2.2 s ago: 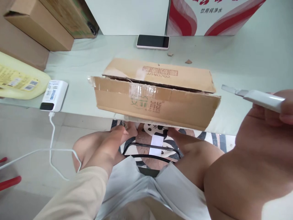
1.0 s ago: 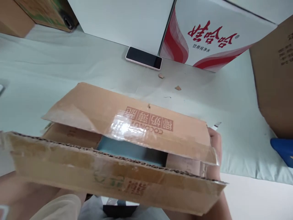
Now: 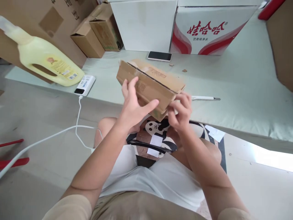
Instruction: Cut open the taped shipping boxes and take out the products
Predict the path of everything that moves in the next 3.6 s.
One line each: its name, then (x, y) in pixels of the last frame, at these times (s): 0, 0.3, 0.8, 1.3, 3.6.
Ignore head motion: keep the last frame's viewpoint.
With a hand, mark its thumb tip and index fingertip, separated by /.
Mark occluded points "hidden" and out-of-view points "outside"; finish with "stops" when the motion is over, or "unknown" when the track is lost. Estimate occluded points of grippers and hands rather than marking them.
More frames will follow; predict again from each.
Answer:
brown shipping box with red and green print: (150, 89) (157, 80) (162, 80) (160, 83) (150, 89)
light blue product box: hidden hidden (161, 71) (161, 73) (158, 90)
left hand: (159, 105)/(141, 79) (167, 102)/(151, 68) (159, 103)/(158, 97) (164, 91)/(154, 95) (157, 70)/(149, 47)
right hand: (170, 107)/(164, 106) (159, 108)/(154, 107) (183, 88)/(184, 67) (165, 90)/(164, 91) (177, 98)/(179, 86)

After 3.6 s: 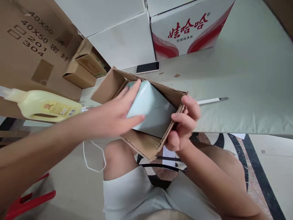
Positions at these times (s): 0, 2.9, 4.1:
brown shipping box with red and green print: (142, 113) (124, 81) (124, 81)
light blue product box: (151, 110) (170, 108) (241, 14)
left hand: (139, 99)/(127, 74) (148, 114)/(152, 111) unknown
right hand: (170, 129)/(168, 114) (189, 126)/(197, 104) (248, 20)/(254, 18)

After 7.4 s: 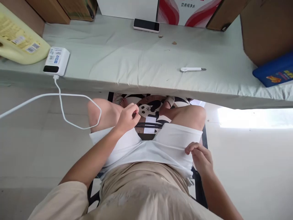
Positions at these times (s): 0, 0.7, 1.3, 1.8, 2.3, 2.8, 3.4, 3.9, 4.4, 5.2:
brown shipping box with green print: (80, 9) (80, 9) (80, 9) (80, 9) (80, 9) outside outside (149, 65) (150, 66) (147, 62)
left hand: (137, 114)/(135, 115) (133, 132)/(124, 139) (141, 125)/(131, 130) (147, 84)/(136, 89) (119, 51)/(114, 62) (113, 51)/(110, 64) (104, 51)/(105, 62) (87, 36)/(92, 28) (118, 50)/(106, 25) (120, 49)/(115, 32)
right hand: (192, 148)/(190, 152) (201, 171)/(196, 175) (191, 156)/(191, 166) (180, 122)/(182, 136) unknown

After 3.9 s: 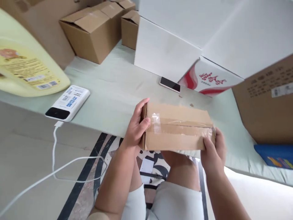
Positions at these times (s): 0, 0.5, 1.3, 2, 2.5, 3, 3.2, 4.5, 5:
white utility knife: (212, 137) (212, 137) (212, 137) (209, 138) (249, 117) (228, 125) (235, 129) (220, 141) (253, 159)
brown shipping box with green print: (178, 127) (177, 126) (174, 121) (177, 122) (184, 125) (189, 125) (189, 124) (180, 114) (187, 119)
left hand: (145, 117)/(145, 99) (166, 127)/(159, 99) (168, 127)/(168, 109) (170, 125)/(168, 109) (180, 127)/(176, 111) (180, 128)/(174, 111) (180, 129)/(174, 111) (176, 103)/(171, 91) (195, 97)/(189, 93)
right hand: (209, 139)/(207, 125) (217, 141)/(219, 128) (217, 137)/(218, 123) (215, 142)/(210, 138) (271, 112)/(245, 111) (246, 110)/(212, 122) (254, 117)/(215, 128) (219, 139)/(218, 134) (224, 158)/(232, 142)

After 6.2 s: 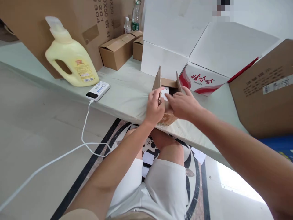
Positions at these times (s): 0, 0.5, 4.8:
brown shipping box with green print: (168, 98) (173, 103) (160, 79)
white product box: (165, 94) (165, 94) (220, 91)
left hand: (161, 97)/(163, 88) (162, 100)/(166, 90) (164, 117)/(160, 121)
right hand: (173, 105)/(167, 100) (176, 113)/(176, 117) (217, 94)/(221, 95)

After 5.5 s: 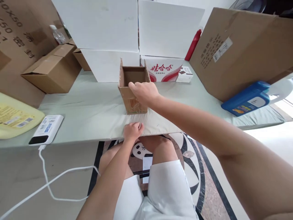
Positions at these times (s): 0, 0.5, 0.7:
brown shipping box with green print: (134, 87) (194, 82) (203, 85)
right hand: (139, 95)/(133, 92) (212, 69)/(220, 62) (221, 79)/(225, 77)

